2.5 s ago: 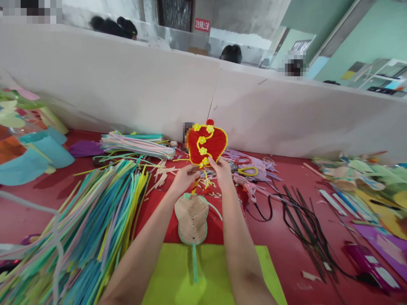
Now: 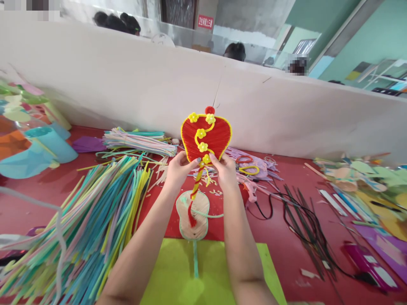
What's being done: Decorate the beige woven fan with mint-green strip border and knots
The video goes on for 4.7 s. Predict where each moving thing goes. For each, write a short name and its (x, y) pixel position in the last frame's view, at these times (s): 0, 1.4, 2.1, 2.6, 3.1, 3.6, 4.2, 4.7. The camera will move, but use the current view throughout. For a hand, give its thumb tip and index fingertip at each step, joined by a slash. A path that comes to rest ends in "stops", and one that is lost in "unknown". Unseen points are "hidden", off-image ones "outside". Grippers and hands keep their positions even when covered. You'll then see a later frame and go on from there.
red fan with yellow trim and flowers: (206, 138) (202, 145) (187, 139) (196, 146) (197, 154) (197, 161) stops
mint-green pipe cleaner with knot: (205, 215) (205, 215) (205, 215) (205, 215) (205, 215) (205, 215) (205, 215) (192, 207)
left hand: (199, 159)/(196, 153) (190, 154)/(191, 156) (182, 151)/(183, 154) (170, 150)/(173, 148) (172, 156)/(174, 156) (169, 158)/(172, 156) (180, 173)/(181, 172) (180, 194)/(182, 194)
right hand: (210, 156)/(209, 149) (212, 153)/(209, 149) (195, 168)/(194, 167) (217, 155)/(214, 152) (215, 154)/(213, 152) (213, 159)/(211, 158) (196, 196)/(197, 194) (192, 213)/(193, 210)

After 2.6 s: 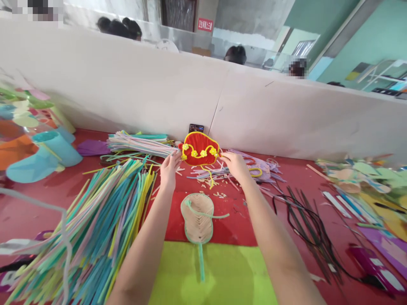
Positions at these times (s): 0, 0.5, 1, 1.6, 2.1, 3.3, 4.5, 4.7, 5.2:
red fan with yellow trim and flowers: (200, 149) (201, 157) (200, 164) stops
mint-green pipe cleaner with knot: (207, 215) (207, 215) (207, 215) (207, 215) (196, 211) (204, 197) (199, 199) (199, 199) (212, 193)
left hand: (174, 154)/(177, 151) (176, 160)/(178, 159) (173, 162)/(176, 159) (184, 176)/(186, 175) (185, 198)/(186, 197) (192, 201)/(191, 197) (191, 196)/(194, 192) (191, 196)/(193, 192) (190, 201)/(191, 196)
right hand: (221, 158)/(218, 155) (219, 157)/(216, 155) (216, 162)/(214, 160) (201, 199)/(202, 198) (197, 216)/(197, 213) (211, 200)/(209, 203) (200, 208)/(200, 209) (201, 207)/(200, 208) (219, 198)/(217, 198)

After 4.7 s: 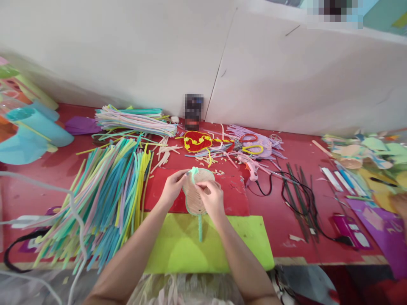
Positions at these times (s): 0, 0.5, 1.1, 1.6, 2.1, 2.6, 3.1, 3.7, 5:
mint-green pipe cleaner with knot: (196, 178) (209, 172) (202, 183) (201, 180) stops
beige woven fan with mint handle: (200, 192) (198, 195) (197, 202) stops
left hand: (188, 175)/(191, 171) (188, 180)/(189, 174) (186, 184)/(191, 178) (192, 185)/(194, 178) (191, 183)/(194, 177) (189, 183)/(193, 176) (202, 198)/(200, 182) (194, 194)/(191, 179) (205, 202)/(198, 184)
right hand: (197, 185)/(197, 186) (216, 177)/(214, 176) (209, 184)/(206, 185) (204, 182)/(203, 183) (206, 182)/(203, 180) stops

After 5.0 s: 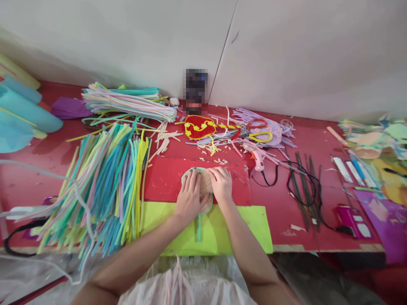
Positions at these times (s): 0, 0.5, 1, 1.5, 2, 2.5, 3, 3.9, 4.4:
left hand: (207, 193)/(200, 175) (207, 193)/(200, 174) (206, 193)/(202, 176) (174, 172)/(178, 165) (173, 172)/(175, 165) (173, 173)/(175, 165) (184, 181)/(194, 173) (189, 174)/(191, 168) (192, 172)/(192, 170)
right hand: (209, 172)/(207, 170) (208, 173)/(207, 170) (209, 172)/(207, 171) (208, 173)/(207, 171) (209, 173)/(207, 171) (209, 173)/(207, 171) (208, 172)/(206, 170) (208, 179)/(207, 177) (206, 185)/(206, 180)

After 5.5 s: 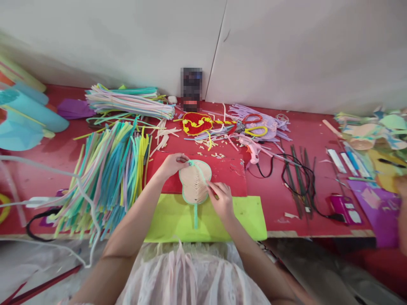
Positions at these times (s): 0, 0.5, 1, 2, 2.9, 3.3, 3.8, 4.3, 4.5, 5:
left hand: (191, 164)/(189, 161) (190, 167)/(190, 156) (199, 184)/(196, 168) (196, 182)/(201, 171) (192, 182)/(195, 167) (186, 180)/(189, 165) (185, 181)/(190, 165) (185, 181)/(190, 165) (185, 181)/(190, 165) (184, 178)/(187, 164)
right hand: (209, 189)/(206, 182) (209, 188)/(206, 182) (209, 187)/(207, 181) (203, 184)/(200, 182) (204, 179)/(201, 181) (202, 177)/(200, 178) (199, 170)/(199, 170) (197, 167)/(198, 169) (198, 169)/(199, 170) (206, 171)/(201, 168)

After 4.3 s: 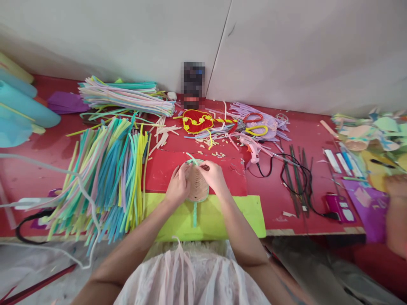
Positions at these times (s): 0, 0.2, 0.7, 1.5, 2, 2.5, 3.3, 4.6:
left hand: (185, 181)/(191, 164) (185, 181)/(191, 164) (184, 178)/(188, 163) (188, 162)/(188, 161) (189, 163)/(189, 159) (187, 162)/(188, 161) (190, 164)/(191, 160) (190, 161)/(193, 159)
right hand: (198, 167)/(199, 168) (199, 168)/(200, 169) (207, 170)/(202, 168) (205, 169)/(201, 167) (207, 170)/(202, 167) (208, 170)/(202, 166) (208, 170)/(201, 165) (208, 174)/(200, 167)

